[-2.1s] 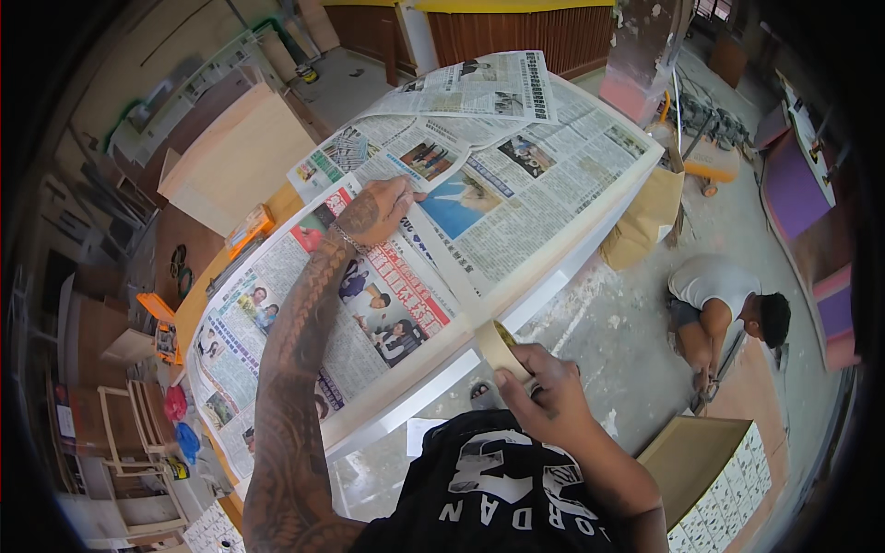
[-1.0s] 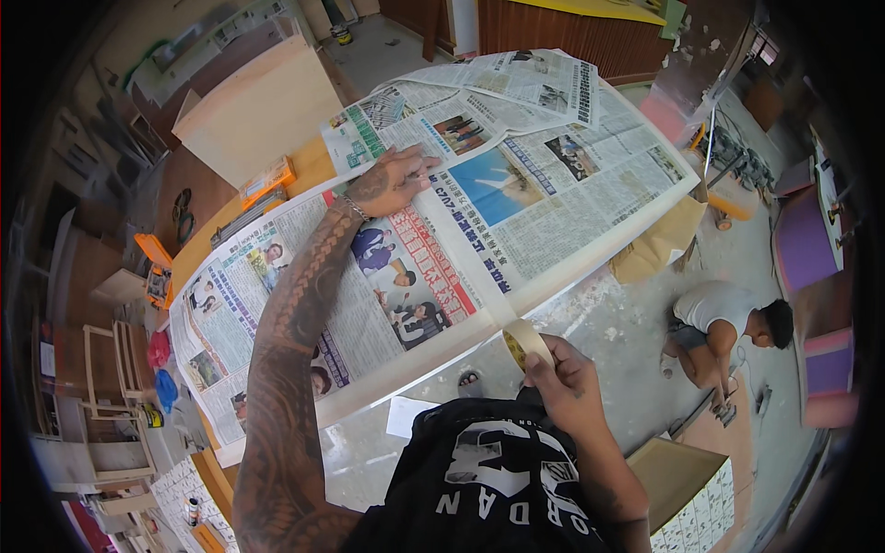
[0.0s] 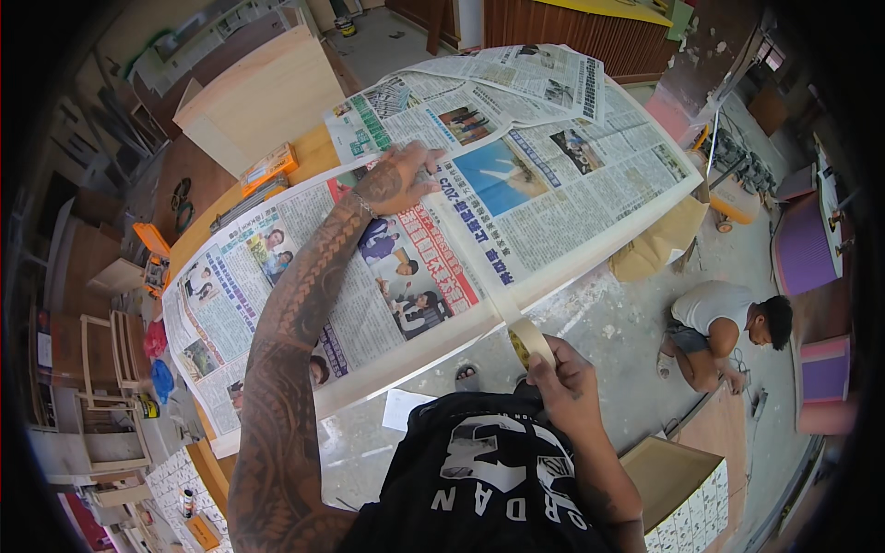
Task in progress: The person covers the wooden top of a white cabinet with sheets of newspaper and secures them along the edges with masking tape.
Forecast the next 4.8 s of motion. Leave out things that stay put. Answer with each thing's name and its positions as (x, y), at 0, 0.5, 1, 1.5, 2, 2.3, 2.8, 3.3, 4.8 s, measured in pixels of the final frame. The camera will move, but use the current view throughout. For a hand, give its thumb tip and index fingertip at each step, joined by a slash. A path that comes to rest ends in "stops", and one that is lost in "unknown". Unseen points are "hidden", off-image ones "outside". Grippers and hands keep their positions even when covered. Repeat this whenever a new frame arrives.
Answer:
roll of masking tape: (531, 346) (529, 351) (535, 345) (528, 356) (533, 362) (519, 360) (534, 355) (541, 354) hidden
flat metal scraper blade: hidden hidden hidden hidden (285, 358) (272, 355) (472, 307) (507, 293) (497, 282)
left hand: (434, 182)/(440, 157) (435, 183)/(428, 159) (473, 237)/(485, 211) (463, 236)/(454, 185) (310, 386)/(269, 325) (284, 368)/(239, 338) (479, 287)/(478, 266) (511, 286)/(495, 276) (501, 271)/(485, 262)
right hand: (533, 352)/(530, 341) (527, 360)/(527, 344) (530, 353)/(535, 319) (523, 369)/(523, 336) (532, 369)/(533, 337) (522, 366)/(523, 334) (535, 363)/(535, 331) (528, 365)/(526, 345) (620, 276)/(616, 275)

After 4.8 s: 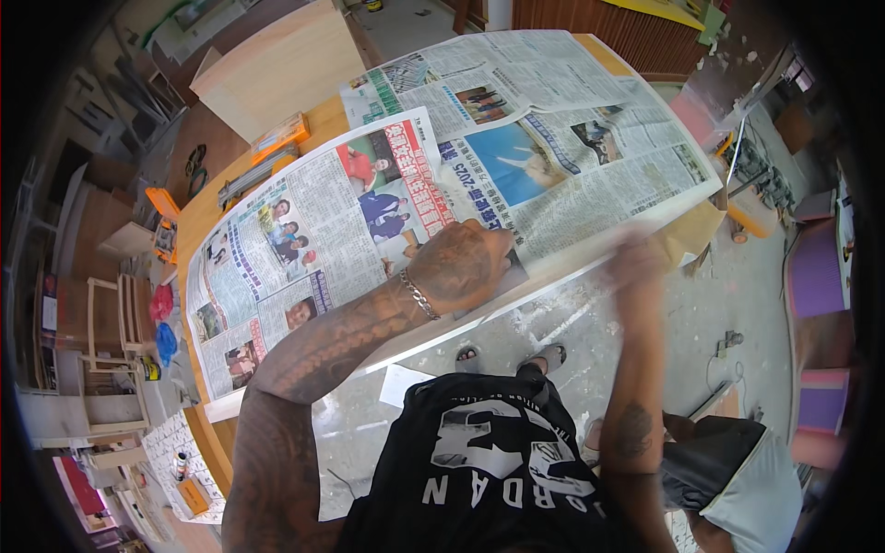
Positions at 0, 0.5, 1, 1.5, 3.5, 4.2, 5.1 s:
roll of masking tape: hidden hidden (581, 148) (532, 219) (651, 166) (235, 134) (255, 119)
flat metal scraper blade: (498, 274) (438, 203) (442, 220) (414, 247) (519, 323) (327, 364) (305, 364)
orange nail gun: (272, 148) (272, 148) (272, 148) (272, 148) (272, 148) (255, 181) (283, 162)
newspaper sheet with green headline: (477, 77) (477, 77) (477, 77) (477, 77) (592, 130) hidden hidden
left hand: (503, 264)/(488, 253) (433, 171)/(433, 177) (426, 193)/(410, 182) (384, 241)/(374, 232) (494, 308)/(488, 298) (315, 371)/(321, 362) (298, 371)/(304, 362)
right hand: (620, 280)/(616, 278) (628, 261)/(631, 242) (545, 188)/(537, 161) (519, 280)/(509, 256) (644, 190)/(630, 179) (243, 206)/(224, 168) (261, 172)/(256, 145)

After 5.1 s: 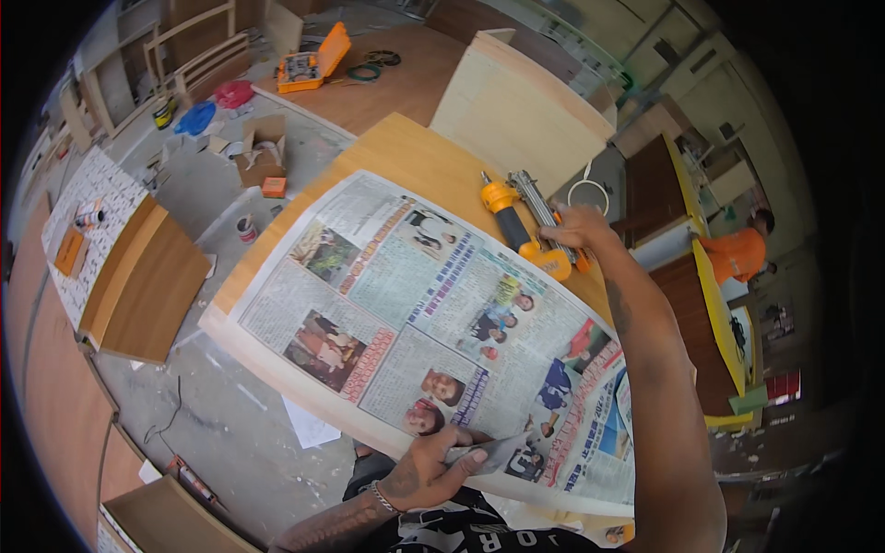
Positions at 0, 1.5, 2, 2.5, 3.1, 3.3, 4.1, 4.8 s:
roll of masking tape: (588, 200) (685, 291) (655, 275) (649, 267) (694, 452) (670, 510) (597, 549) outside
flat metal scraper blade: (491, 453) (524, 295) (518, 283) (520, 283) (513, 273) (508, 299) (497, 312) (497, 312)
orange nail gun: (531, 228) (623, 334) (602, 325) (596, 316) (608, 322) stops
left hand: (484, 455)/(478, 444) (517, 266)/(527, 265) (505, 254)/(520, 260) (513, 254)/(526, 257) (520, 245)/(517, 245) (539, 273)/(518, 259) (616, 531)/(603, 510) outside
right hand: (544, 232)/(551, 202) (657, 334)/(654, 286) (633, 319)/(627, 280) (616, 308)/(615, 282) (677, 459)/(678, 446) (654, 515)/(656, 504) outside outside

